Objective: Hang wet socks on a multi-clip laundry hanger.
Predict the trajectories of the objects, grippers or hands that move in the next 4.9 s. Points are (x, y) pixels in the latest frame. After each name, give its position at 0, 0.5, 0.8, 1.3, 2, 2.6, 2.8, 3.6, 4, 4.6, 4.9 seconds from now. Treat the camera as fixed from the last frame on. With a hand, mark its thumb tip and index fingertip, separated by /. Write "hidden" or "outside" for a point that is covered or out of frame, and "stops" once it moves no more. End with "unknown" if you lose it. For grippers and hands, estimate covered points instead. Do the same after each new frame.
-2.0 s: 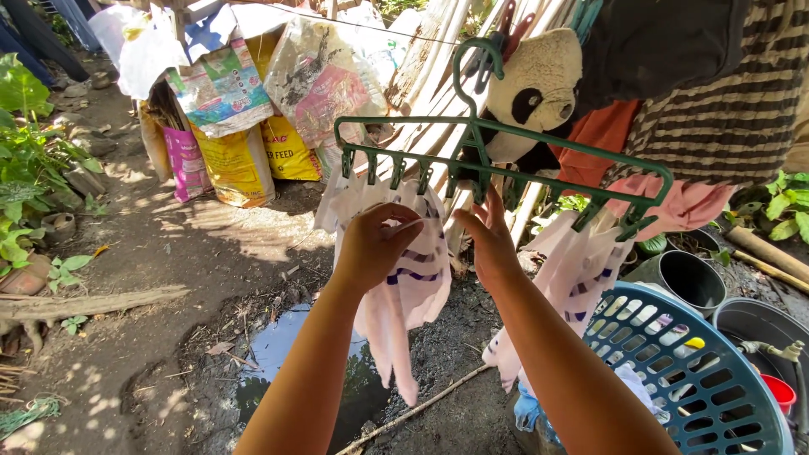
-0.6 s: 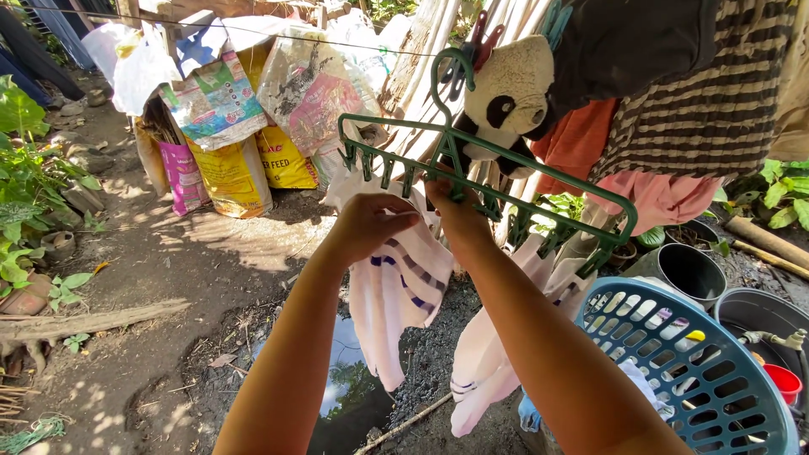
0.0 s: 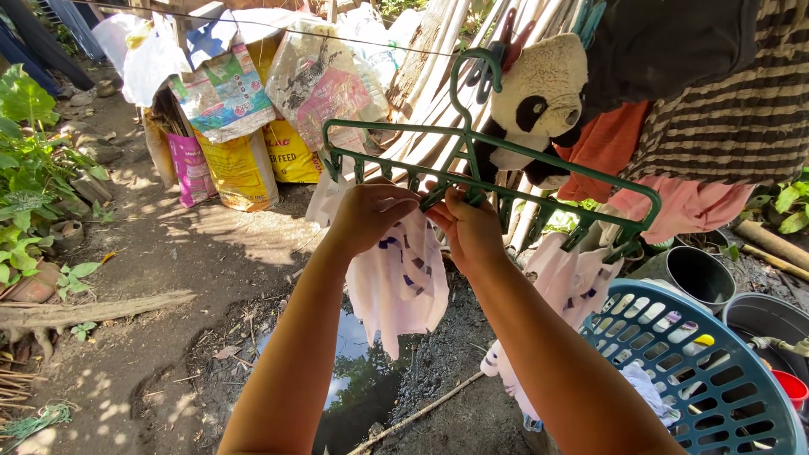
white sock with purple stripes: (399, 276) (405, 279) (411, 282) (430, 281) (448, 269) (446, 287) (450, 297) (519, 320) (523, 333) hidden hidden
left hand: (411, 205)/(412, 198) (424, 196)/(417, 196) (422, 209)/(420, 210) (404, 263)/(412, 257) (470, 358)/(466, 322) (446, 306)/(457, 321) (422, 315)/(445, 323) (531, 434)/(524, 440) (665, 361)/(654, 351) (637, 364)/(620, 350) (641, 365)/(626, 353)
right hand: (450, 190)/(447, 190) (442, 197)/(449, 195) (428, 216)/(427, 213) (462, 248)/(468, 241) (446, 292)/(456, 288) (437, 304)/(439, 303) (439, 324)/(453, 313) (594, 413)/(572, 417) (713, 359)/(689, 354) (638, 422)/(635, 428) (625, 431)/(620, 429)

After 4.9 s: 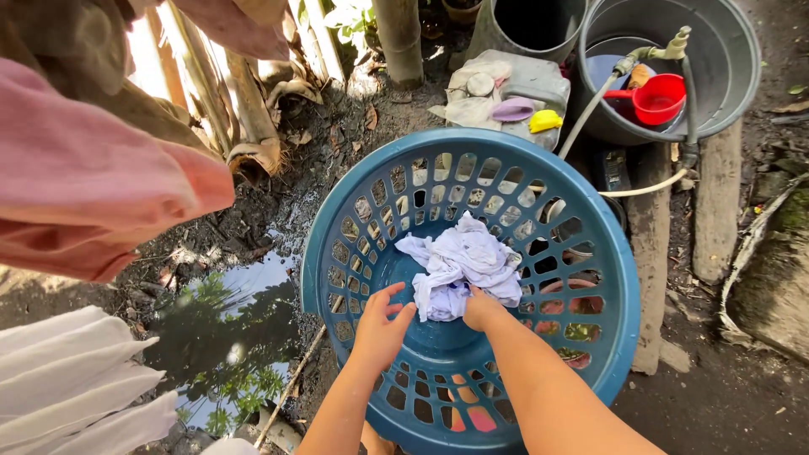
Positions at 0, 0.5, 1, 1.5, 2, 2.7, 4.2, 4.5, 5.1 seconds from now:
white sock with purple stripes: (449, 297) (442, 297) (479, 312) (524, 312) (484, 257) (496, 276) (500, 260) (503, 319) (488, 268)
left hand: (414, 307)/(404, 285) (412, 315)/(406, 296) (444, 317)/(432, 285) (441, 256)/(452, 245) (462, 274)/(459, 236) (445, 218)/(488, 224) (539, 297)/(526, 263) (531, 351)/(540, 318) (525, 275)/(504, 239)
right hand: (468, 314)/(469, 307) (458, 322)/(470, 311) (502, 300)/(509, 295) (704, 303)/(700, 332) (551, 230)/(536, 211) (504, 288)/(524, 260) (479, 219)/(469, 236) (468, 279)/(466, 289) (500, 191)/(485, 227)

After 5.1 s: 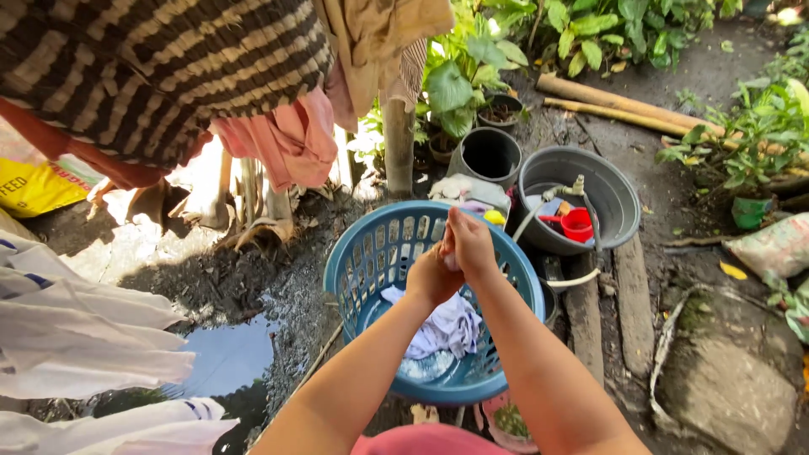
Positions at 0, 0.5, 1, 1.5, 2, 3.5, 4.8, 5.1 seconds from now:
white sock with purple stripes: (450, 259) (427, 247) (385, 283) (292, 318) (240, 360) (62, 438) outside outside
left hand: (471, 268)/(460, 251) (435, 273)/(402, 227) (347, 269)/(355, 269) (275, 310)/(277, 296) (232, 346)/(220, 326) outside/(60, 425) outside outside
right hand: (454, 209)/(447, 230) (443, 246)/(446, 225) (424, 252)/(405, 245) (297, 301)/(296, 280) (250, 373)/(259, 335) (76, 409)/(73, 405) outside outside

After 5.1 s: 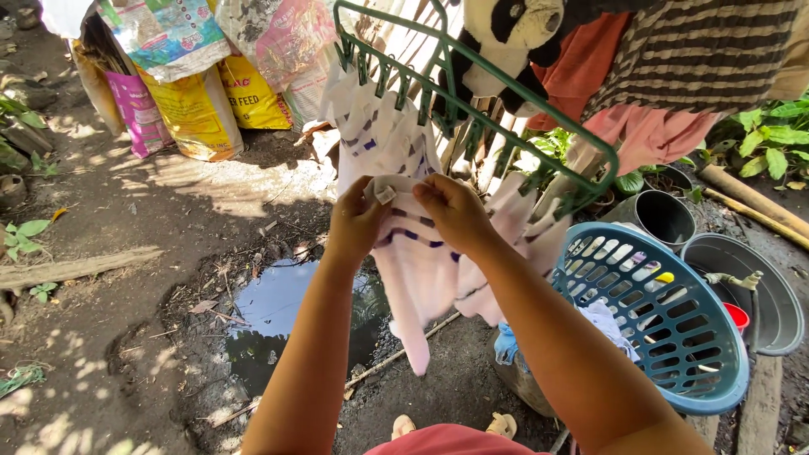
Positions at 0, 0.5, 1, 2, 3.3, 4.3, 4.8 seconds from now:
green multi-clip hanger: (445, 78) (445, 78) (473, 81) (457, 94) (457, 123) (457, 123) hidden
white sock with purple stripes: (411, 265) (417, 257) (430, 240) (409, 214) (439, 225) (476, 229) hidden
left hand: (391, 197)/(389, 186) (392, 197)/(397, 190) (449, 176)/(445, 172) (431, 153)/(426, 142) (461, 322)/(457, 304) (601, 276)/(586, 255) (605, 290)/(579, 277)
right hand: (416, 192)/(420, 199) (441, 210)/(438, 207) (447, 160)/(486, 113) (471, 145)/(474, 145) (445, 259)/(446, 261) (575, 277)/(560, 278) (630, 334)/(625, 336)

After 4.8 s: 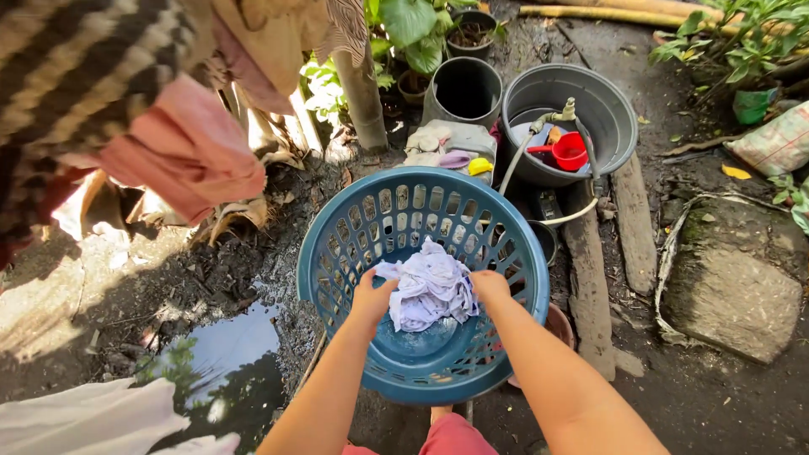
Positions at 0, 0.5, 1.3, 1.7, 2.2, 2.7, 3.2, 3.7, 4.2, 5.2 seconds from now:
white sock with purple stripes: hidden (461, 290) (447, 277) (469, 252) (459, 241) (456, 228) (450, 210) (450, 244) (449, 235) (239, 301)
left hand: (397, 281)/(376, 269) (409, 295)/(385, 284) (419, 257)/(455, 266) (440, 241)/(457, 235) (390, 250)/(415, 253) (454, 227)/(464, 222) (461, 241)/(461, 229) (472, 270)/(470, 236) (461, 242)/(450, 234) (147, 315)/(161, 312)
right hand: (472, 274)/(471, 275) (468, 305)/(466, 308) (463, 261)/(467, 263) (514, 209)/(520, 214) (459, 232)/(465, 205) (443, 217)/(448, 206) (427, 185)/(433, 207) (422, 212)/(428, 236) (450, 179)/(445, 201) (246, 253)/(242, 244)

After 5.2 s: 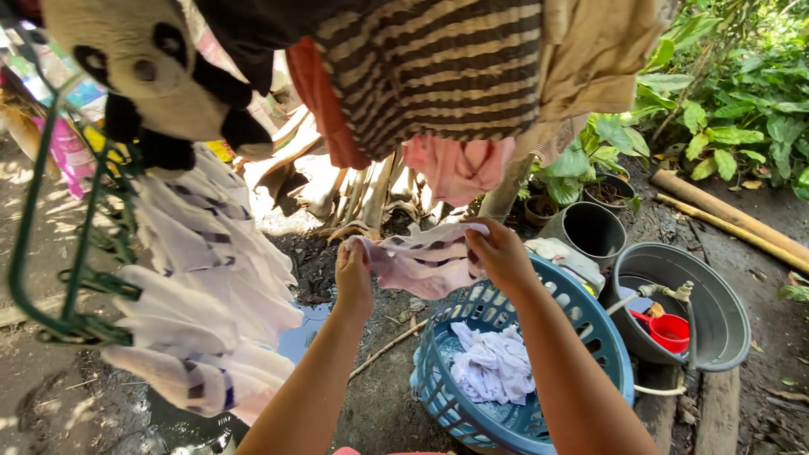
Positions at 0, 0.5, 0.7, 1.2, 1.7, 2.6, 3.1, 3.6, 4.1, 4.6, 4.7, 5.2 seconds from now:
green multi-clip hanger: (76, 190) (76, 190) (76, 190) (76, 190) (76, 190) outside (25, 193) (63, 156) (181, 143) (163, 144) (166, 147) (166, 155)
white sock with purple stripes: (423, 262) (352, 307) (341, 309) (312, 324) (204, 357) outside outside (150, 353) (115, 367) (171, 305) (173, 299) (124, 308)
left hand: (356, 241)/(363, 245) (353, 267)/(355, 262) (323, 263)/(322, 260) (281, 307)/(276, 289) (174, 332)/(181, 316) (13, 426)/(37, 397) (66, 387)/(76, 381) (160, 293)/(170, 284) (153, 296)/(166, 287) (181, 230)/(192, 230) (179, 227)/(191, 226) (162, 211)/(163, 202)
right hand: (467, 232)/(462, 227) (369, 237)/(364, 217) (361, 248)/(365, 232) (331, 266)/(331, 253) (222, 293)/(222, 282) outside (95, 364)/(134, 349) (129, 307)/(118, 261) (242, 193)/(259, 188) (215, 189)/(240, 154) (221, 194)/(246, 161) (247, 200)/(254, 199)

